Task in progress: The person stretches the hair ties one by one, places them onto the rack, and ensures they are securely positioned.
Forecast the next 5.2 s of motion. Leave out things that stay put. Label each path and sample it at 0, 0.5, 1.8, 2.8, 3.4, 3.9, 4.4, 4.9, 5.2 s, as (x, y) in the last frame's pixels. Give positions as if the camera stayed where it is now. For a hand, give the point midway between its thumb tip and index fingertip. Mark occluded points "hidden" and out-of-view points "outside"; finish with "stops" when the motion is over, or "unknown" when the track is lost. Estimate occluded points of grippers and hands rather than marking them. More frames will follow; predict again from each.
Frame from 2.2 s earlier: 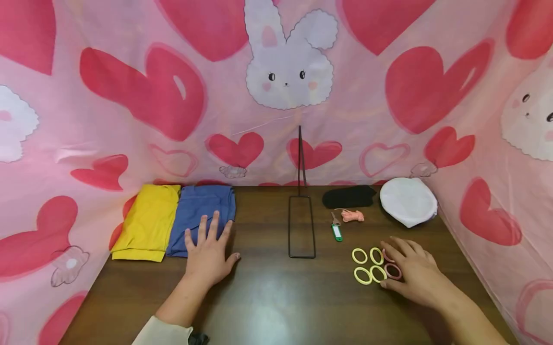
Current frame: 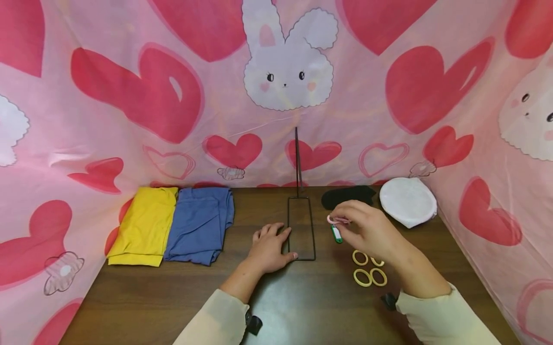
pink hair tie: (336, 220) (319, 200) (303, 188) (303, 161) (303, 144) (296, 138) stops
right hand: (335, 224) (319, 205) (307, 193) (306, 165) (304, 145) (307, 144) (319, 178) (334, 199) (344, 214)

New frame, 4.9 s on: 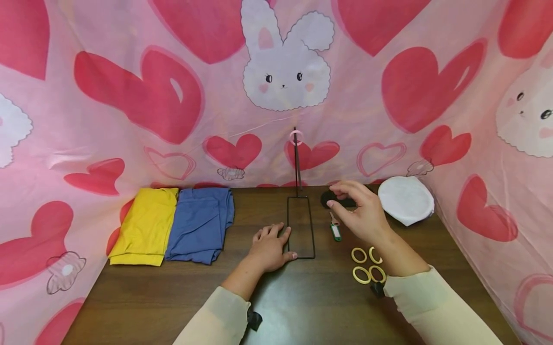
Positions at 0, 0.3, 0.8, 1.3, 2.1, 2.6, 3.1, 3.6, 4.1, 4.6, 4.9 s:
pink hair tie: hidden hidden hidden (388, 250) (388, 250) (388, 252) (385, 243) (372, 234) (353, 225) (340, 215) (332, 210)
right hand: (332, 198) (342, 212) (363, 232) (383, 245) (390, 254) (389, 252) (389, 244) (376, 236) (360, 227) (346, 218) (337, 212)

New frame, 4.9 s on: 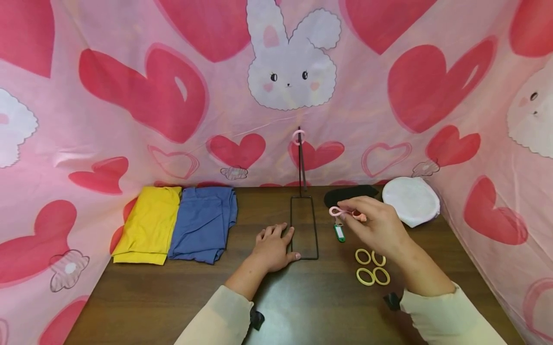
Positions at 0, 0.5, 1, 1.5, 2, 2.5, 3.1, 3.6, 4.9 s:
pink hair tie: (337, 212) (327, 199) (316, 192) (310, 187) (307, 175) (305, 161) (303, 143) (299, 139) (299, 139)
right hand: (342, 214) (331, 200) (322, 194) (313, 188) (310, 180) (308, 165) (305, 147) (307, 143) (340, 199)

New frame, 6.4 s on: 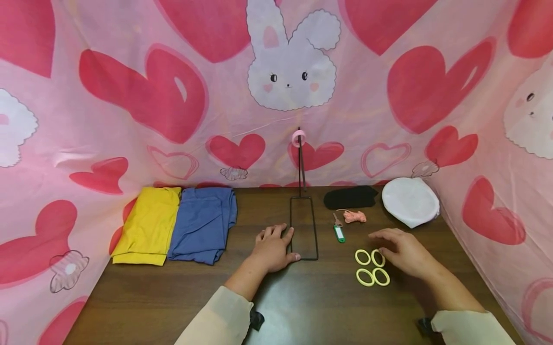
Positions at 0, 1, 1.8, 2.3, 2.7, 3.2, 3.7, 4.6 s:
yellow hair tie: (378, 258) (377, 258) (360, 240) (343, 230) (334, 222) (319, 212) (314, 197) (310, 180)
right hand: (377, 245) (383, 258) (368, 240) (352, 231) (343, 223) (329, 213) (328, 200) (319, 182)

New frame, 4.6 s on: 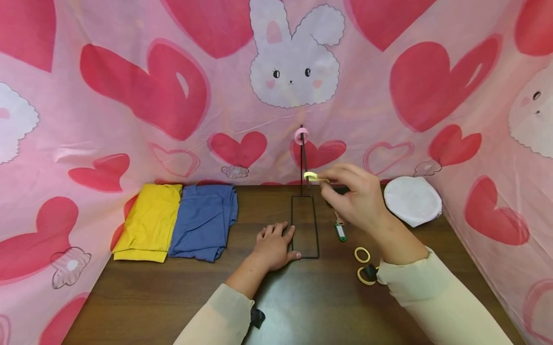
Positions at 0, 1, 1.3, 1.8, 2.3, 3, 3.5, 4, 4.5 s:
yellow hair tie: (313, 177) (304, 143) stops
right hand: (321, 180) (307, 148) (307, 143) (314, 159) (325, 181) (340, 214) (351, 233) (361, 245) (364, 253)

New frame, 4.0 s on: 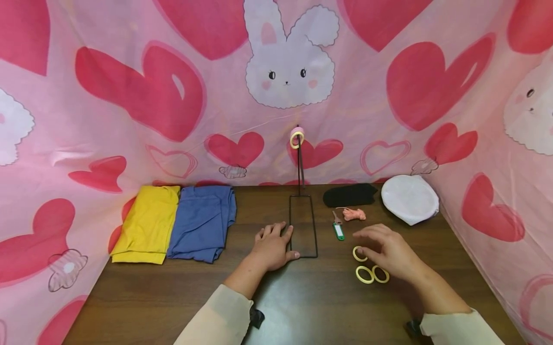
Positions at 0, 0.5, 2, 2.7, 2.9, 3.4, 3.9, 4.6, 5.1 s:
yellow hair tie: (360, 253) (360, 253) (344, 237) (329, 229) (327, 224) (316, 215) (310, 204) (306, 184) (304, 169)
right hand: (359, 245) (362, 252) (348, 238) (334, 232) (332, 227) (322, 217) (316, 206) (312, 187) (306, 174)

